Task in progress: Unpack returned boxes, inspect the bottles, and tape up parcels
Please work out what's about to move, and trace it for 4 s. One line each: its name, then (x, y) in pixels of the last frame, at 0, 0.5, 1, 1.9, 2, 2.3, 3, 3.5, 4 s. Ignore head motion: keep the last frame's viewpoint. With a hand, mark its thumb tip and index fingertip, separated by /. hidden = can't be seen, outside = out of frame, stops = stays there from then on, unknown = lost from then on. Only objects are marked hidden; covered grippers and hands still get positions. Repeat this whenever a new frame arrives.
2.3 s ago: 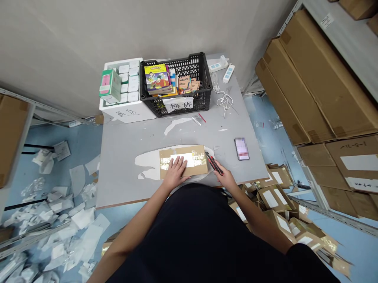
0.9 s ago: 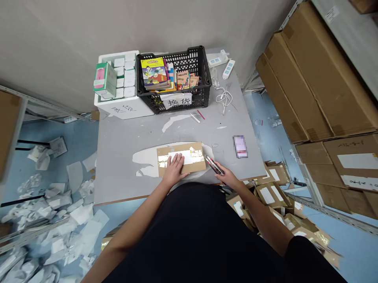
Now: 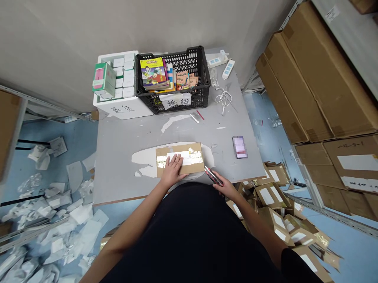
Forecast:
red and black utility knife: (213, 176) (212, 162) (213, 162) (213, 173) (213, 174) (218, 172) (208, 171) (201, 170) (209, 143)
right hand: (214, 186)/(213, 171) (212, 171)/(213, 158) (213, 171)/(212, 158) (213, 183)/(214, 168) (214, 185)/(215, 170) (216, 181)/(218, 170) unknown

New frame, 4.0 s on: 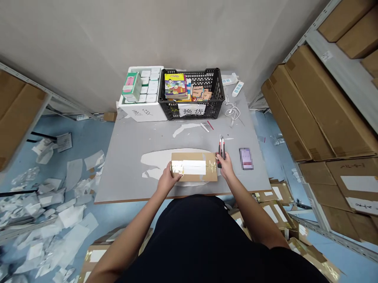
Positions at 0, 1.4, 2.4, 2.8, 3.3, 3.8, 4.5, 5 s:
red and black utility knife: (221, 149) (252, 166) (243, 167) (241, 169) (239, 171) (240, 176) (241, 182) (249, 190)
left hand: (180, 173)/(170, 161) (194, 181)/(194, 166) stops
right hand: (218, 156)/(219, 154) (227, 179)/(226, 168) (227, 182)/(225, 168) (229, 183)/(225, 169) (230, 185)/(227, 171) (224, 188)/(226, 175) (224, 194)/(226, 180) (228, 196)/(228, 182)

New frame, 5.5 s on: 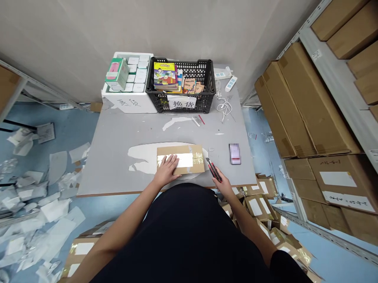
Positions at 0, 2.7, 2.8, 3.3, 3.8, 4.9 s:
small taped cardboard box: (181, 160) (180, 158) (181, 155) (180, 146) (181, 153) (182, 159)
red and black utility knife: (214, 171) (180, 151) (180, 151) (180, 151) hidden (216, 160)
right hand: (214, 179)/(216, 167) (204, 150)/(199, 151) (205, 145)/(199, 146) (199, 137)/(197, 136) (203, 151)/(204, 147) (214, 166)/(217, 165)

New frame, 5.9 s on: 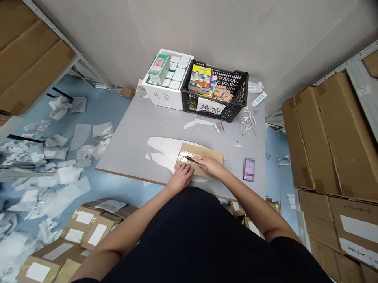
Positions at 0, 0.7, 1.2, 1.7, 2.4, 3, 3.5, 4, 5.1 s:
red and black utility knife: (194, 160) (190, 154) (194, 156) (220, 164) (248, 176) (259, 179) (258, 177) (258, 178) (254, 188)
left hand: (189, 177)/(195, 170) (189, 176)/(195, 169) (189, 177)/(195, 169) (189, 176)/(195, 170) (191, 175)/(196, 170) (201, 178)/(207, 164) stops
right hand: (200, 165)/(192, 158) (197, 162)/(188, 157) (203, 162)/(194, 160) (229, 169)/(216, 164) (244, 179)/(233, 171) (231, 184)/(232, 174) (226, 184)/(231, 171) (231, 189)/(232, 172) (230, 199)/(231, 183)

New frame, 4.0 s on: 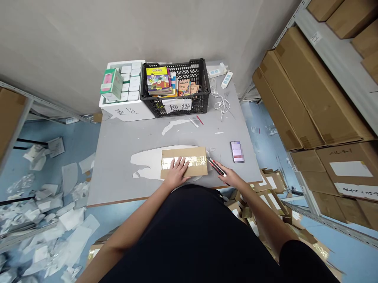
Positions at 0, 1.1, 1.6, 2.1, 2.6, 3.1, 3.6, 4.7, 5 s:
red and black utility knife: (216, 167) (218, 177) (212, 168) (197, 140) (205, 169) (210, 142) (214, 163) (217, 165) (217, 167)
left hand: (190, 177)/(189, 162) (190, 177)/(189, 162) (175, 158)/(171, 148) (175, 172)/(171, 166) (174, 147)/(169, 136) (173, 173)/(162, 161) (185, 176)/(186, 161) stops
right hand: (219, 178)/(216, 162) (220, 188)/(217, 173) (208, 173)/(212, 170) (194, 144)/(196, 142) (201, 173)/(204, 171) (206, 148)/(208, 145) (213, 171)/(214, 158) (219, 175)/(215, 159) (219, 178)/(215, 161)

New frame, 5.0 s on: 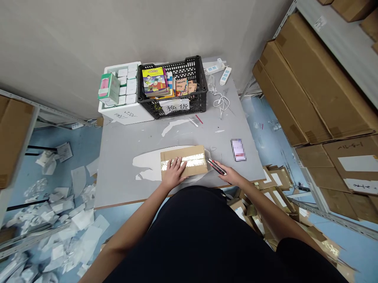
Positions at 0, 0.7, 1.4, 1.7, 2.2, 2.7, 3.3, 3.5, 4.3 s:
red and black utility knife: (217, 167) (218, 174) (215, 165) (216, 169) (226, 171) (219, 158) (214, 160) stops
left hand: (187, 176)/(186, 162) (188, 176)/(187, 162) (187, 177)/(187, 163) (187, 177)/(186, 162) (187, 177)/(186, 163) (186, 177)/(185, 163) (180, 176)/(183, 169) (179, 177)/(182, 170) (180, 178)/(182, 173)
right hand: (220, 178)/(215, 161) (221, 186)/(216, 169) (216, 175)/(214, 159) (217, 179)/(214, 163) (224, 180)/(225, 166) (217, 163)/(220, 156) (194, 162)/(190, 155) (189, 163)/(182, 154) (186, 155)/(179, 151)

